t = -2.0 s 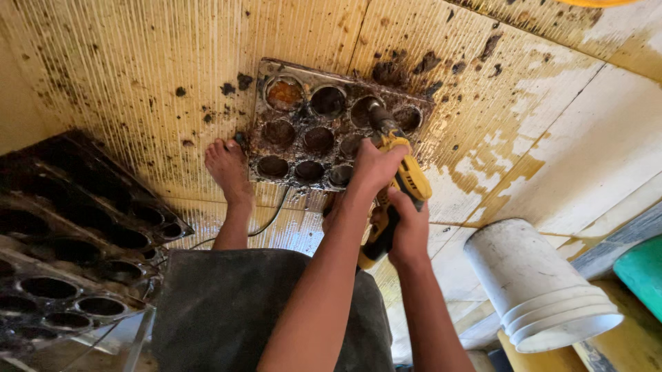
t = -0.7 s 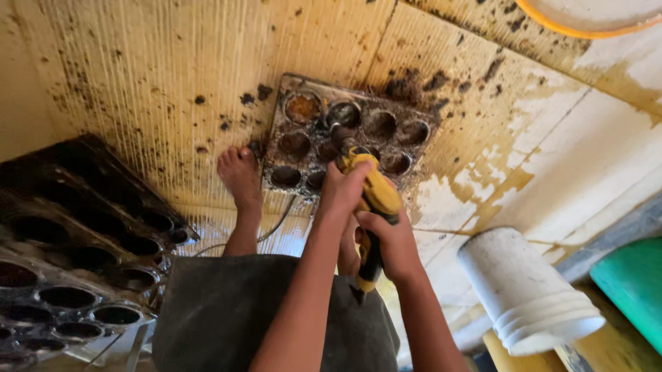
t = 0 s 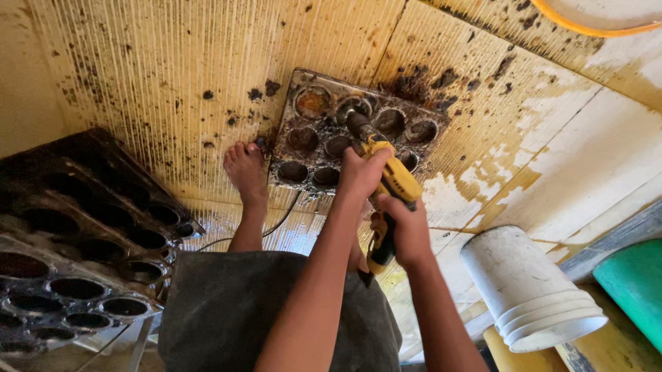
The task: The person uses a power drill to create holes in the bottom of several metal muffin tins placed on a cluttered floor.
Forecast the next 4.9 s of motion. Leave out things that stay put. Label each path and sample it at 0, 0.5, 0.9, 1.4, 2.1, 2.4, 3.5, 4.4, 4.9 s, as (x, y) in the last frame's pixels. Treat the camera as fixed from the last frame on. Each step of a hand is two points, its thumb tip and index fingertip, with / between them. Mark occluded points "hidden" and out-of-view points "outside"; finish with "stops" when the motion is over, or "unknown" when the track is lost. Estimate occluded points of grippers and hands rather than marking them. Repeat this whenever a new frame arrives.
yellow and black power drill: (393, 181) (388, 178) (377, 195) (354, 170) (363, 170) (357, 171) (354, 169) (354, 173) (367, 165)
left hand: (388, 150)/(372, 153) (385, 148)/(378, 155) (376, 163)/(354, 156) (350, 141)/(350, 143) (356, 137)/(338, 141) (360, 146)/(349, 152) (352, 141)/(327, 141) (356, 146)/(347, 149) (365, 134)/(337, 136)
right hand: (383, 198)/(381, 190) (378, 196)/(373, 189) (364, 227)/(383, 184) (333, 195)/(350, 160) (346, 189)/(344, 183) (339, 194)/(344, 176) (338, 186)/(336, 186) (336, 192)/(336, 186) (347, 186)/(346, 184)

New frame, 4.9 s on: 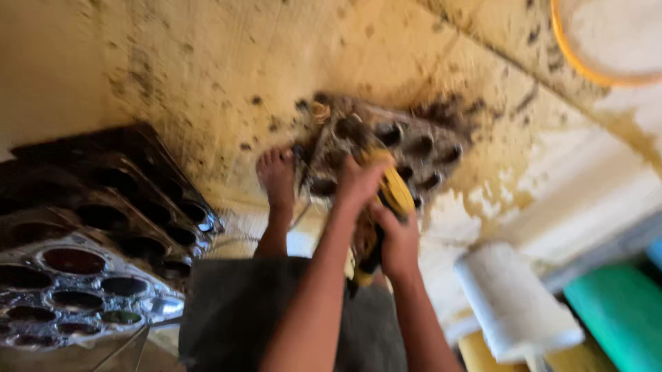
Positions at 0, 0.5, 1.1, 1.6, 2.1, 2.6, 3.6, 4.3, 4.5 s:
yellow and black power drill: (391, 189) (385, 197) (387, 192) (379, 194) (388, 182) (389, 190) (388, 176) (484, 185) (516, 177)
left hand: (390, 159)/(360, 157) (390, 170)/(383, 175) (390, 162)/(383, 166) (381, 163)/(374, 169) (389, 156)/(364, 154) (385, 159)/(364, 159) (382, 147)/(375, 155) (318, 143)/(316, 152) (171, 157)/(181, 165)
right hand: (374, 208)/(372, 206) (369, 215)/(376, 197) (372, 208)/(378, 195) (363, 207)/(363, 202) (372, 202)/(374, 194) (378, 210)/(376, 198) (375, 199)/(373, 185) (454, 212)/(452, 204) (524, 201)/(505, 180)

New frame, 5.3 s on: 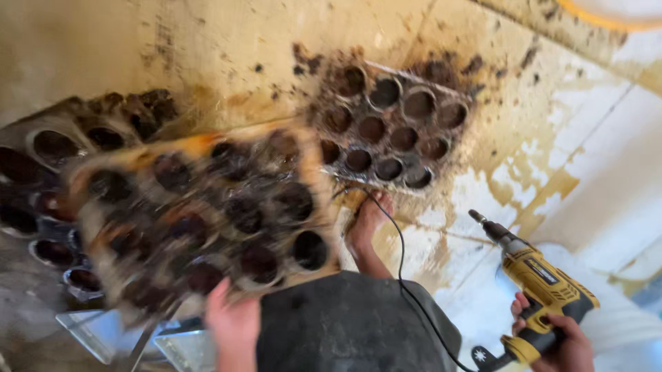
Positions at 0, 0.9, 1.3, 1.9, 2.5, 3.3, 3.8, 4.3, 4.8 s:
yellow and black power drill: (543, 289) (483, 248) (476, 245) (473, 249) (476, 251) (474, 266) (471, 257) (458, 261) (450, 245)
greasy twelve-cup metal muffin tin: (207, 222) (490, 139) stops
left hand: (225, 286)/(233, 269) (381, 188)/(375, 186) (475, 216)/(475, 221) (488, 220)/(473, 224) (490, 223)/(469, 228) (485, 232)/(461, 231) (479, 227)/(455, 230) (469, 230)/(452, 229) (457, 214)/(446, 221)
right hand: (552, 319)/(529, 293) (472, 295)/(474, 288) (467, 279)/(474, 269) (454, 284)/(454, 285) (459, 286)/(459, 283) (456, 293)/(450, 287) (459, 288)/(457, 286) (444, 303)/(454, 280) (438, 280)/(447, 256)

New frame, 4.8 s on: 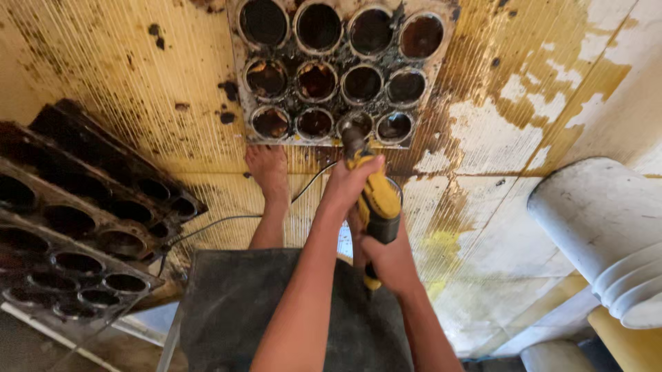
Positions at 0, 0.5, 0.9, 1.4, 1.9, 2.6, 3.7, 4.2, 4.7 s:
yellow and black power drill: (376, 196) (375, 196) (386, 198) (375, 209) (347, 202) (352, 198) (356, 199) (348, 194) (328, 210)
left hand: (382, 160)/(378, 167) (383, 161)/(377, 169) (387, 159)/(381, 167) (385, 176)/(381, 182) (355, 169)/(355, 174) (358, 160)/(358, 165) (360, 162)/(358, 166) (355, 159)/(352, 160) (332, 171)/(336, 165)
right hand: (359, 240)/(373, 210) (362, 236)/(387, 199) (364, 237)/(366, 225) (353, 249)/(361, 233) (331, 239)/(358, 198) (337, 239)/(353, 218) (341, 236)/(350, 222) (332, 235)/(352, 209) (315, 257)/(338, 204)

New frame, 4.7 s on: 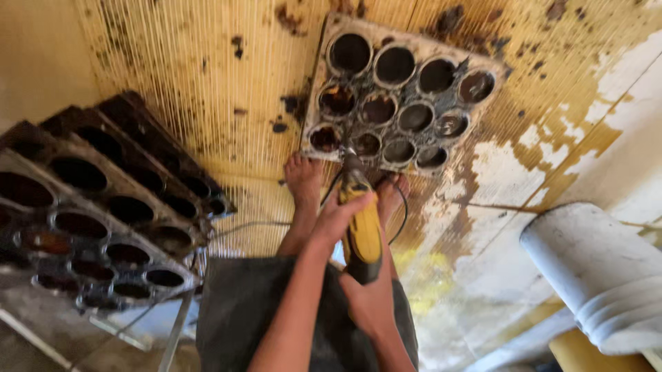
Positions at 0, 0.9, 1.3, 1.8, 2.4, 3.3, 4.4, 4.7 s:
yellow and black power drill: (362, 229) (352, 209) (353, 217) (351, 207) (348, 212) (350, 215) (369, 193) (369, 189)
left hand: (368, 193)/(370, 187) (359, 182)/(330, 161) (358, 185)/(341, 173) (361, 176)/(327, 157) (356, 177)/(330, 160) (355, 177)/(327, 154) (374, 155)/(356, 158) (374, 153)/(373, 158)
right hand: (349, 274)/(374, 226) (333, 257)/(347, 223) (333, 257)/(348, 227) (337, 248)/(351, 224) (331, 248)/(343, 226) (328, 249)/(338, 235) (350, 238)/(366, 199) (350, 241)/(374, 200)

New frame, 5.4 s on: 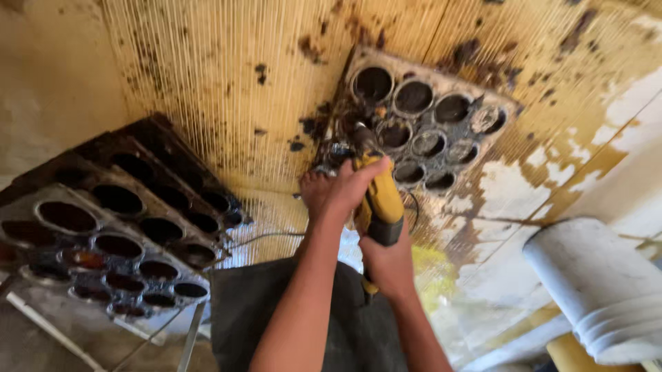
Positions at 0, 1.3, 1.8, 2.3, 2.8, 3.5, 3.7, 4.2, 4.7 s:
yellow and black power drill: (380, 197) (407, 203) (396, 211) (392, 206) (389, 213) (387, 202) (399, 217) (420, 210) (412, 217)
left hand: (380, 161)/(353, 157) (419, 170)/(391, 167) (401, 174)/(389, 173) (395, 171)/(387, 175) (393, 179)/(388, 185) (391, 166)/(384, 172) (404, 179)/(395, 189) (422, 175)/(404, 180) (425, 182)/(404, 187)
right hand: (366, 240)/(383, 203) (385, 252)/(400, 228) (379, 249)/(393, 224) (373, 243)/(382, 227) (368, 254)/(373, 233) (369, 234)/(388, 209) (383, 250)/(387, 241) (401, 247)/(404, 239) (396, 251)/(409, 238)

